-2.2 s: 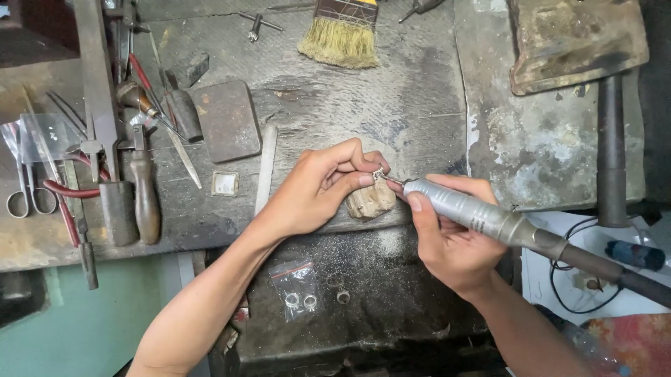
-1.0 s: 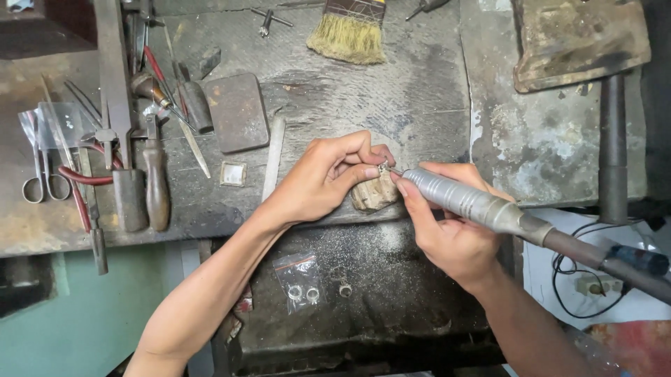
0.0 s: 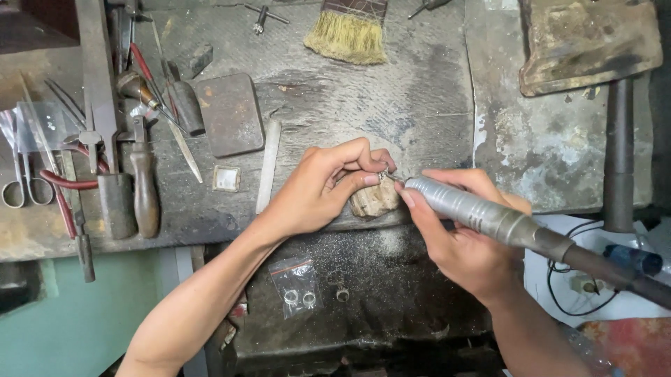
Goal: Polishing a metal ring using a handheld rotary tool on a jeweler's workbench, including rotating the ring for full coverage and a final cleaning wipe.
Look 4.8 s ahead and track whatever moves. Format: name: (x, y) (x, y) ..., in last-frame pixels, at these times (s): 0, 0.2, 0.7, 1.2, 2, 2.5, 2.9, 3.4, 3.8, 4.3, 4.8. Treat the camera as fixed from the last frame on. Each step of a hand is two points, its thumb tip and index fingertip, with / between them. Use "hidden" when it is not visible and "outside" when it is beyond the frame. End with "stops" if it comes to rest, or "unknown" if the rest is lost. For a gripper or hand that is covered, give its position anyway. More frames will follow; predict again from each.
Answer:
silver ring: (385, 175) (382, 174) (384, 174) (386, 172) (373, 151) (372, 160) (372, 159) (377, 162) (377, 165) (383, 174) (385, 176)
silver rotary tool handpiece: (477, 213) (475, 204) (477, 216) (503, 202) (498, 188) (492, 177) (488, 176) (488, 178) (489, 179) (495, 207) (484, 219)
left hand: (376, 178)/(365, 179) (376, 177)/(365, 178) (378, 178)/(365, 181) (379, 182)/(381, 178) (365, 153)/(376, 138) (367, 159)/(374, 152) (366, 159)/(374, 153) (374, 172)/(374, 155) (375, 176)/(376, 162) (379, 180)/(383, 170) (378, 181)/(368, 183)
right hand: (403, 197)/(424, 179) (401, 188)/(421, 178) (408, 195)/(428, 181) (456, 192)/(468, 169) (467, 189)/(476, 163) (472, 177)/(468, 158) (471, 177)/(459, 158) (482, 175)/(469, 159) (478, 178)/(469, 161) (461, 197)/(471, 185) (454, 212)/(480, 197)

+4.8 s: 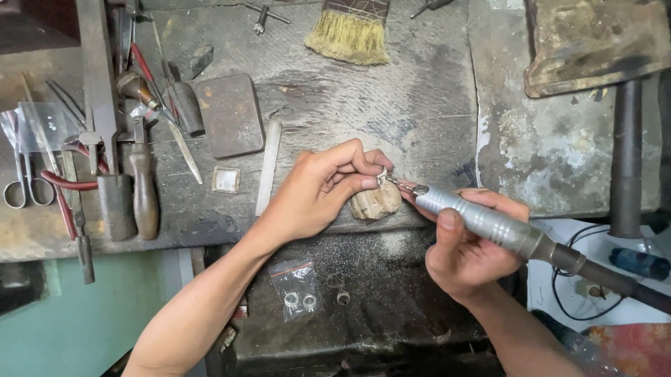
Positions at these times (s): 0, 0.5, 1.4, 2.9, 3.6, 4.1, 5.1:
silver ring: (383, 177) (382, 178) (378, 173) (351, 159) (351, 159) (351, 159) (377, 169)
silver rotary tool handpiece: (482, 221) (473, 225) (476, 217) (490, 191) (489, 199) (464, 227) (491, 199)
flat grey abrasive stick: (268, 168) (268, 168) (268, 168) (268, 168) (264, 162) (360, 185) (268, 115)
left hand: (375, 182)/(366, 184) (373, 181)/(365, 182) (369, 174)/(359, 179) (360, 229)/(357, 206) (281, 192)/(249, 180) (359, 229)/(355, 187) (368, 175)/(377, 157)
right hand: (452, 214)/(479, 199) (422, 209)/(457, 194) (431, 203)/(456, 187) (456, 181)/(470, 166) (453, 188)/(466, 175) (430, 225)/(441, 204) (459, 194)/(469, 176)

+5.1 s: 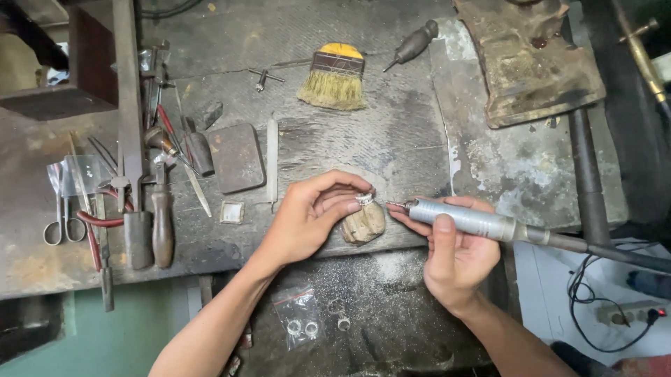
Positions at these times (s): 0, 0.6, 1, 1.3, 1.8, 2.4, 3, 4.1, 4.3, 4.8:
silver rotary tool handpiece: (465, 220) (454, 224) (455, 228) (453, 229) (450, 225) (446, 217) (450, 219) stops
left hand: (358, 204)/(366, 189) (360, 205)/(359, 204) (361, 204)/(357, 203) (361, 203)/(351, 206) (361, 203)/(349, 208) (360, 202)/(343, 207) (358, 204)/(352, 210) (360, 206)/(356, 209) stops
right hand: (437, 217)/(446, 201) (419, 221)/(444, 205) (420, 223)/(444, 210) (420, 223)/(443, 210) (407, 217)/(432, 202) (397, 211)/(404, 194) (401, 210)/(405, 195) (399, 210)/(402, 197) (396, 208)/(399, 197) (400, 211)/(405, 197)

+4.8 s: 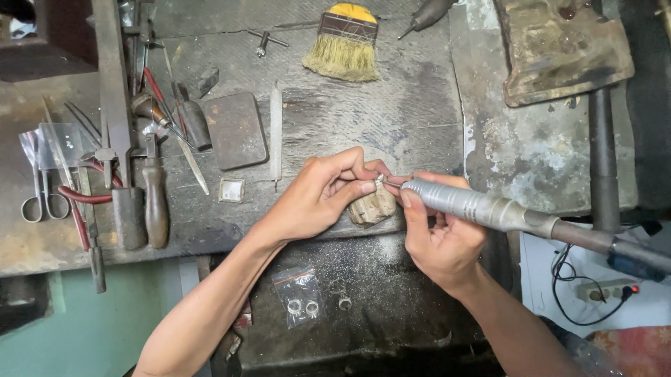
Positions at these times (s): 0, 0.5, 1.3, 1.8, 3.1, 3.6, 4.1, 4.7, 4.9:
silver rotary tool handpiece: (468, 205) (494, 215) (469, 219) (465, 209) (469, 217) (466, 213) (459, 210) stops
right hand: (414, 193)/(420, 178) (446, 201)/(463, 183) (433, 210)/(460, 199) (422, 194)/(452, 180) (419, 198)/(448, 187) (423, 199)/(450, 185) (409, 194)/(431, 180) (406, 194)/(427, 177) (404, 194)/(423, 180)

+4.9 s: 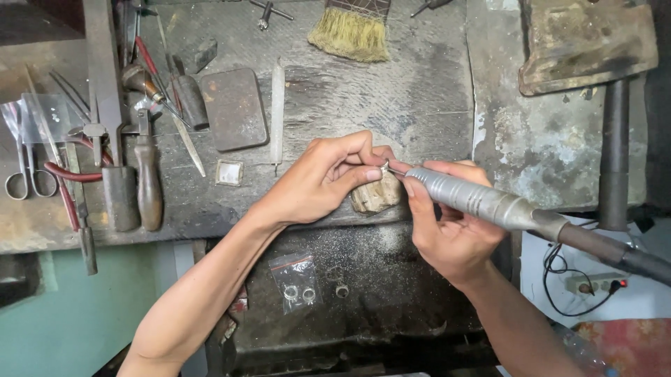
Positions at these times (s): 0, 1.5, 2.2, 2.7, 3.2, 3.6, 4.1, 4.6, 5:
silver ring: (385, 167) (382, 166) (366, 155) (366, 155) (368, 156) (369, 158) (371, 159) (387, 167) (390, 165)
silver rotary tool handpiece: (470, 198) (503, 192) (503, 196) (502, 200) (489, 223) (486, 220) (515, 190) (496, 199) (485, 208)
flat grey abrasive stick: (277, 114) (277, 114) (277, 114) (283, 102) (364, 184) (360, 179) (278, 125) stops
left hand: (381, 173)/(363, 177) (376, 175)/(375, 166) (374, 222)/(362, 207) (313, 115)/(281, 83) (375, 172)/(375, 137) (371, 167)/(371, 132) (358, 160)/(383, 139) (378, 170)/(389, 161) (385, 170)/(394, 160)
right hand: (412, 183)/(433, 169) (462, 180)/(485, 158) (463, 183)/(483, 166) (459, 189)/(478, 170) (445, 222)/(463, 201) (443, 216)/(461, 198) (475, 185)/(513, 172) (461, 192)/(477, 177) (447, 195)/(480, 181)

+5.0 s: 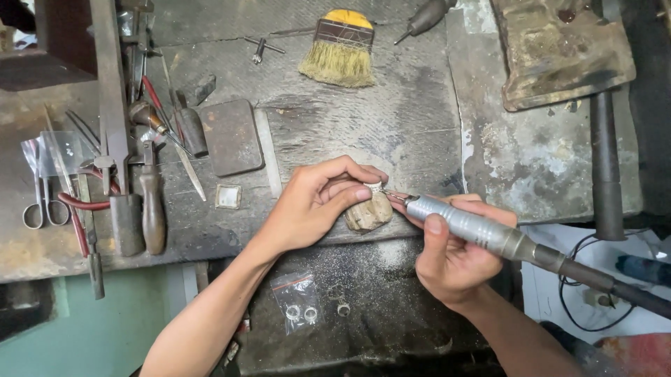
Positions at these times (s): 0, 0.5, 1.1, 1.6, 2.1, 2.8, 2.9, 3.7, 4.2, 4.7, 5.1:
silver rotary tool handpiece: (469, 226) (464, 227) (462, 222) (463, 218) (460, 222) (480, 228) (483, 224) (464, 221) (460, 227) (500, 220) (488, 208)
left hand: (369, 192)/(379, 182) (373, 195)/(371, 195) (372, 194)/(369, 198) (372, 194)/(369, 198) (372, 194)/(369, 198) (369, 192)/(370, 190) (369, 192)/(369, 192) (370, 196)/(369, 196) (370, 196)/(370, 198) (370, 194)/(370, 194) (368, 194)/(372, 169)
right hand: (431, 214)/(462, 199) (418, 212)/(455, 196) (403, 207)/(426, 194) (404, 205)/(430, 190) (405, 208)/(423, 193) (432, 214)/(451, 194) (439, 213)/(461, 195) (408, 209)/(436, 194) (401, 209)/(426, 199) (456, 204)/(467, 188) (442, 196)/(455, 180)

